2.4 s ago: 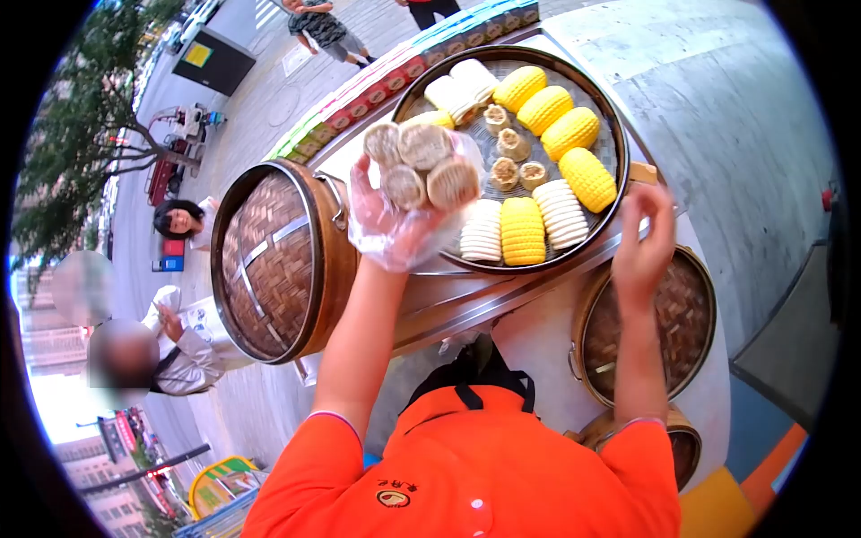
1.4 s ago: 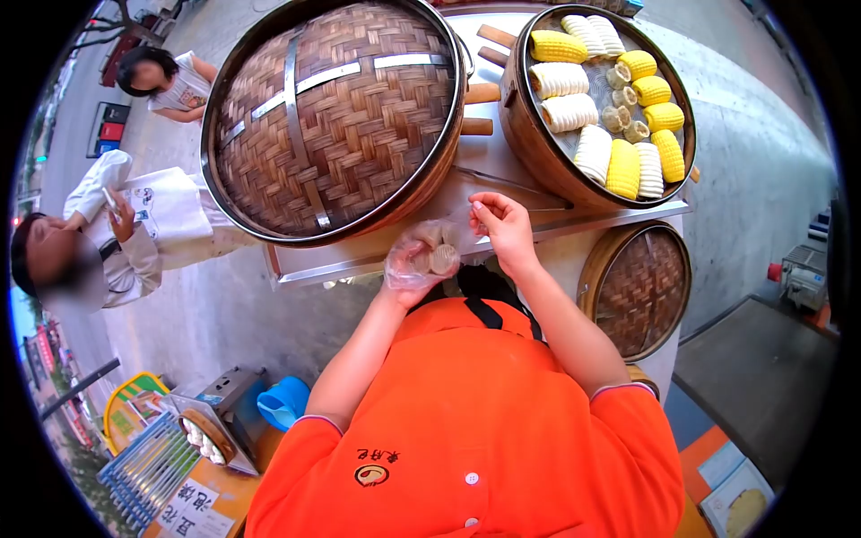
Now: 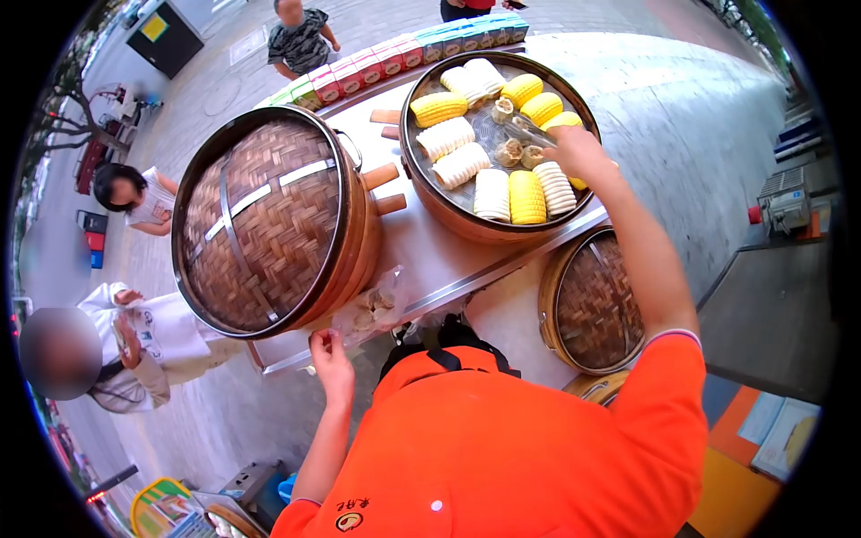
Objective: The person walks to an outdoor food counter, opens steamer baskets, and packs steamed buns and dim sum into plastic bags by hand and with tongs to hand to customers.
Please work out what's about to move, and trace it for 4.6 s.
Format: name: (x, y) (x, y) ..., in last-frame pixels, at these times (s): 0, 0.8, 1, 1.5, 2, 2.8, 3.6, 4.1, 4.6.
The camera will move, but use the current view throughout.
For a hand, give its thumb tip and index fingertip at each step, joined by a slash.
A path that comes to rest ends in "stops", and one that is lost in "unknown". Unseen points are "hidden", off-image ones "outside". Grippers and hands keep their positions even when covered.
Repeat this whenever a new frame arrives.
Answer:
clear plastic bag of shumai: (369, 308) (374, 312) (365, 314) (374, 309) (391, 285) stops
metal tongs: (534, 133) (402, 310) (422, 270) (444, 260) stops
left hand: (333, 331)/(335, 335) (336, 335)/(337, 319) (339, 343)/(343, 332) (347, 333)/(351, 323) (374, 372)/(367, 348) outside (348, 377)/(353, 374) (318, 359)/(319, 358) (307, 361)/(310, 358)
right hand: (546, 155)/(556, 146) (417, 334)/(422, 300) (436, 290)/(447, 256) (388, 285)/(390, 276) (457, 325)/(455, 313) (446, 359)/(443, 352) (456, 378)/(455, 372) (462, 396)/(460, 391) (453, 396)/(454, 390)

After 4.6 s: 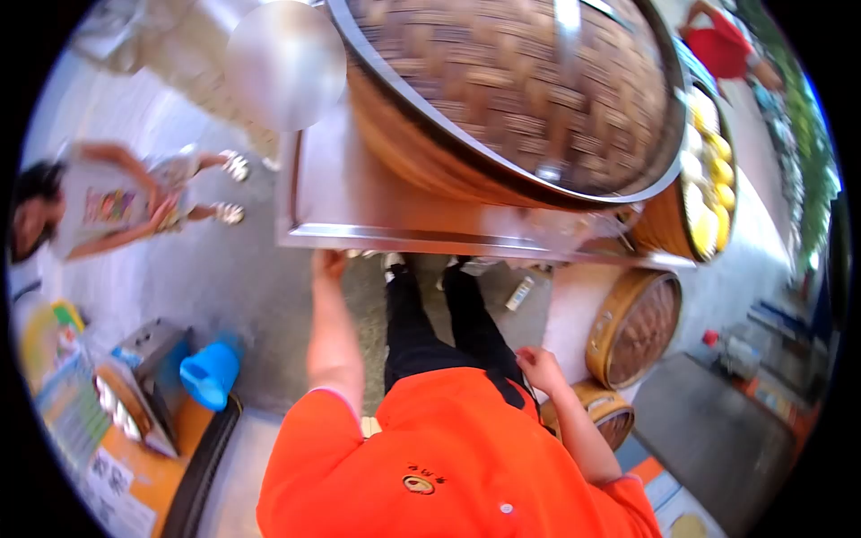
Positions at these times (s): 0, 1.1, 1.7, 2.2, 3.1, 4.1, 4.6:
clear plastic bag: hidden (352, 340) (476, 398) (547, 390) (652, 361) (745, 270) (700, 162)
left hand: (322, 235)/(327, 232) (338, 348)/(327, 364) (475, 387)/(467, 388) (552, 359)/(535, 350) (652, 383)/(644, 371) (750, 273)/(758, 224) (693, 189)/(709, 163)
right hand: (521, 360)/(520, 352) (483, 356)/(485, 340) (501, 406)/(502, 389) (560, 384)/(555, 371) (638, 410)/(649, 383) (709, 343)/(714, 338) (685, 325)/(684, 319)

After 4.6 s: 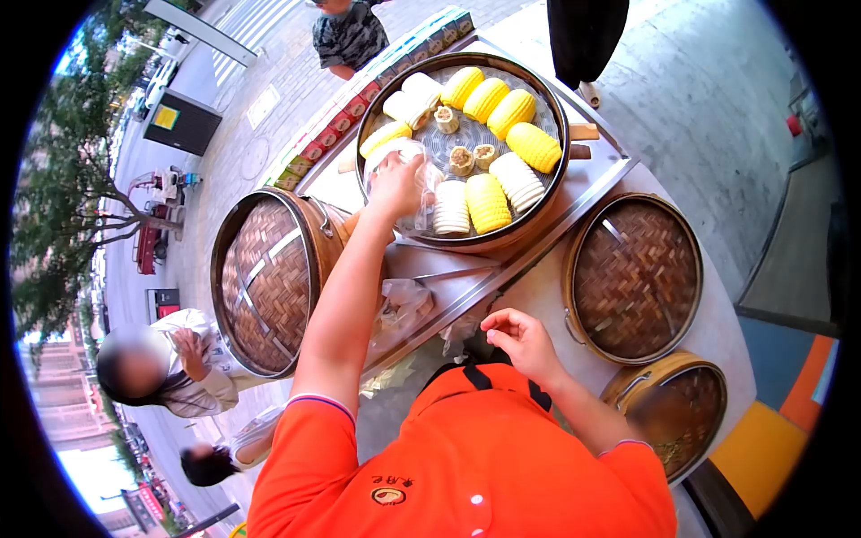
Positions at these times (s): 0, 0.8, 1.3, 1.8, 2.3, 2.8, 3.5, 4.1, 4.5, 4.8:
clear plastic bag of shumai: (401, 309) (401, 309) (401, 309) (401, 309) (401, 309) (401, 309) (401, 309) (394, 317) (383, 333) (351, 398)
clear plastic bag: (404, 182) (385, 261) (366, 392) (352, 413) (342, 414) (347, 419) (353, 407) (342, 414) (314, 411) (291, 381)
pair of white ridged steamed rolls: (410, 169) (394, 256) (356, 398) (349, 414) (339, 413) (344, 416) (353, 410) (347, 416) (318, 412) (294, 381)
left hand: (429, 200)/(422, 156) (355, 238)/(394, 214) (305, 410)/(358, 357) (329, 424)/(337, 392) (332, 423)/(321, 405) (336, 423)/(325, 413) (356, 437)/(324, 404) (333, 426)/(337, 428) (292, 411)/(294, 411) (277, 383)/(278, 381)
right hand: (489, 333)/(485, 327) (476, 310)/(459, 308) (393, 349)/(390, 349) (346, 396)/(343, 390) (325, 423)/(328, 421) (339, 425)/(326, 410) (349, 436)/(343, 431) (376, 310)/(373, 290) (346, 349)/(346, 344) (307, 400)/(305, 396)

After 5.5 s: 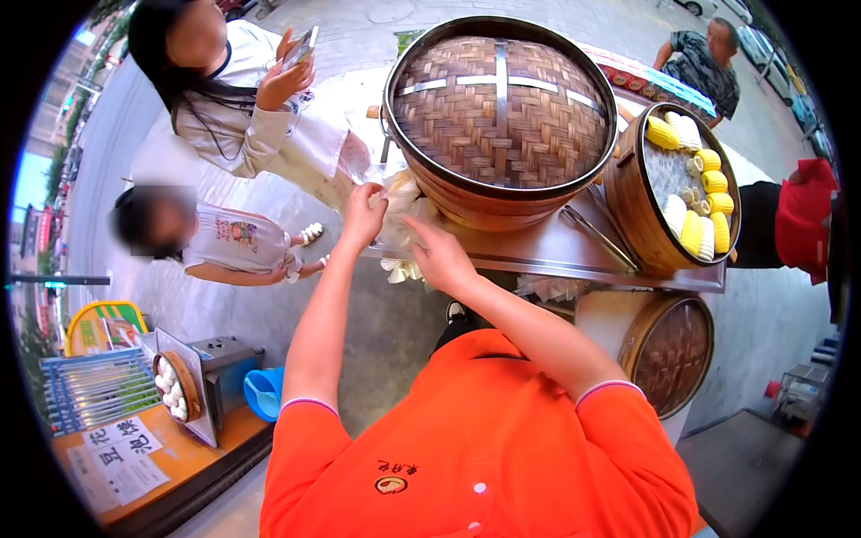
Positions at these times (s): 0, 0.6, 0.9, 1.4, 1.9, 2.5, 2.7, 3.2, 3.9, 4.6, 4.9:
clear plastic bag: hidden hidden hidden hidden (414, 272) (389, 324) (382, 333) (402, 323) (432, 307) (405, 344) (405, 335)
woven bamboo steamer lid: (666, 356) (666, 356) (666, 356) (666, 356) (666, 356) (666, 356) (666, 356) (677, 362) (741, 324) (716, 169) (715, 168)
left hand: (385, 197)/(379, 189) (473, 308)/(471, 308) (399, 270)/(398, 274) (404, 253)/(406, 250) (405, 258)/(407, 262) (396, 323)/(393, 324) (389, 344)/(386, 344) (421, 320)/(421, 312) (447, 314)/(438, 314) (416, 342)/(416, 345) (413, 337)/(411, 339)
right hand: (419, 242)/(411, 224) (568, 354)/(566, 358) (573, 380)/(571, 381) (547, 389)/(547, 388) (546, 384)/(548, 383) (595, 361)/(582, 366) (644, 374)/(617, 379) (632, 376)/(625, 370) (679, 390)/(677, 378) (733, 248)/(724, 253) (734, 246)/(719, 257)

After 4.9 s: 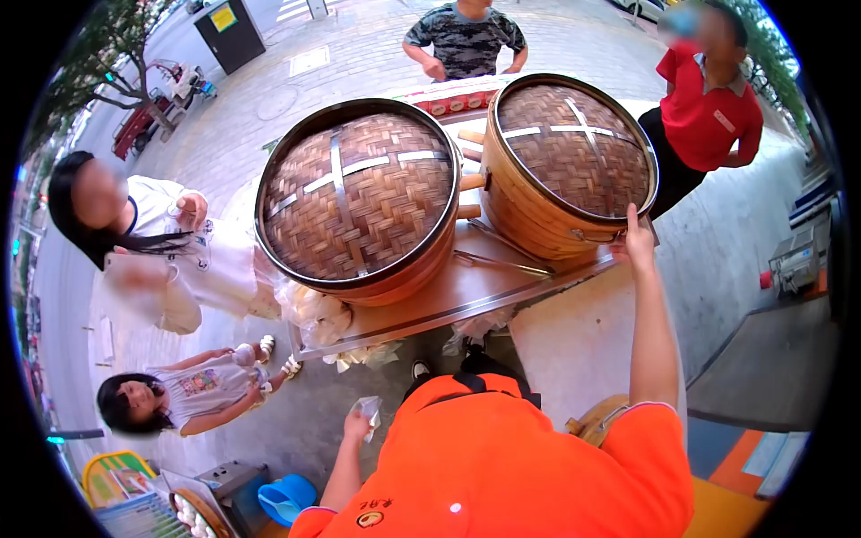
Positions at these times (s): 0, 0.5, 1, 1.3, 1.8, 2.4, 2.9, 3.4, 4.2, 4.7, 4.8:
clear plastic bag: (367, 414) (413, 362) (451, 341) (479, 288) (481, 279) (473, 278) stops
left hand: (370, 415)/(370, 417) (402, 372)/(397, 376) (402, 386)/(393, 394) (444, 360)/(435, 358) (478, 292)/(478, 275) (437, 385)/(434, 383) (434, 342)/(431, 334) (457, 331)/(457, 329) (461, 325)/(458, 321) (449, 353)/(448, 350) (445, 368)/(443, 370)
right hand: (630, 209)/(622, 225) (412, 372)/(414, 352) (472, 330)/(466, 330) (501, 273)/(499, 276) (529, 272)/(529, 266) (459, 367)/(466, 357) (468, 343)/(471, 348) (486, 359)/(483, 363) (485, 370)/(483, 371) (481, 380)/(479, 382) (479, 385)/(477, 386)

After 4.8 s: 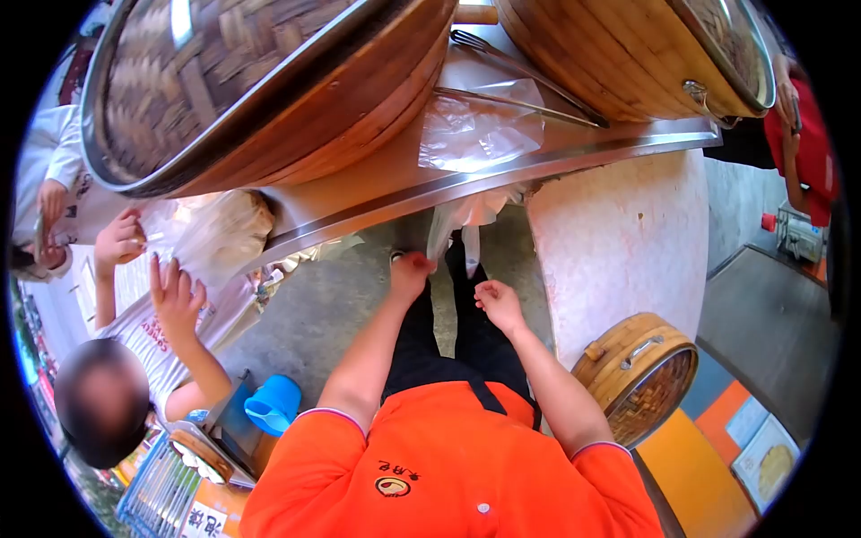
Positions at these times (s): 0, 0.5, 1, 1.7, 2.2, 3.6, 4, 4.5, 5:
clear plastic bag: (439, 235) (398, 362) (350, 445) (307, 520) (256, 500) (186, 462) (181, 462) (179, 466) (159, 478)
left hand: (430, 262)/(427, 265) (394, 409)/(393, 407) (385, 477)/(374, 473) (319, 522)/(325, 523) (274, 502)/(275, 499) (188, 468)/(188, 463) (182, 468)/(181, 461) (181, 471)/(179, 465) (160, 485)/(167, 493)
right hand: (479, 289)/(477, 289) (405, 334)/(400, 334) (346, 437)/(356, 433) (304, 523)/(300, 517) (228, 497)/(223, 489) (170, 475)/(174, 481) (163, 459)/(169, 467) (152, 478)/(160, 491) (148, 461)/(153, 467)

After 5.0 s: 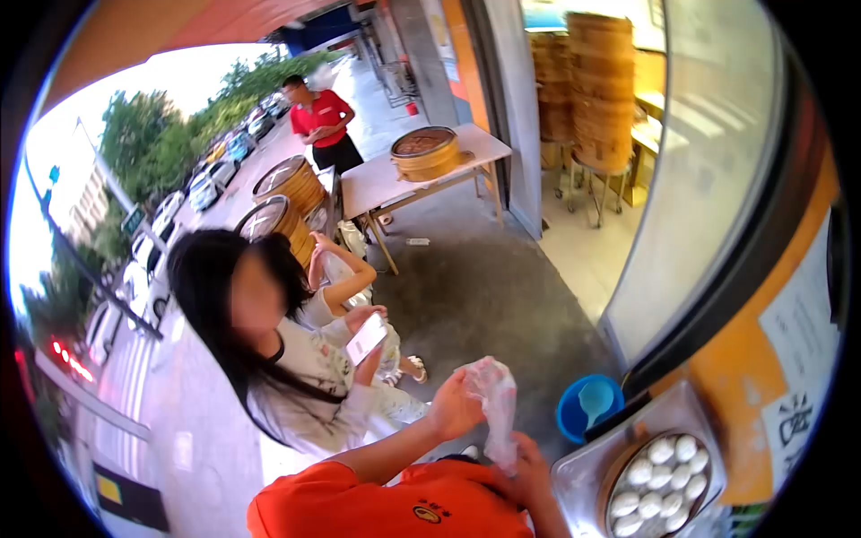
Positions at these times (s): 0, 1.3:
clear plastic bag: (494, 408) (415, 435)
left hand: (470, 373)/(495, 369) (395, 405)/(412, 409)
right hand: (500, 468)/(508, 455) (436, 481)/(433, 475)

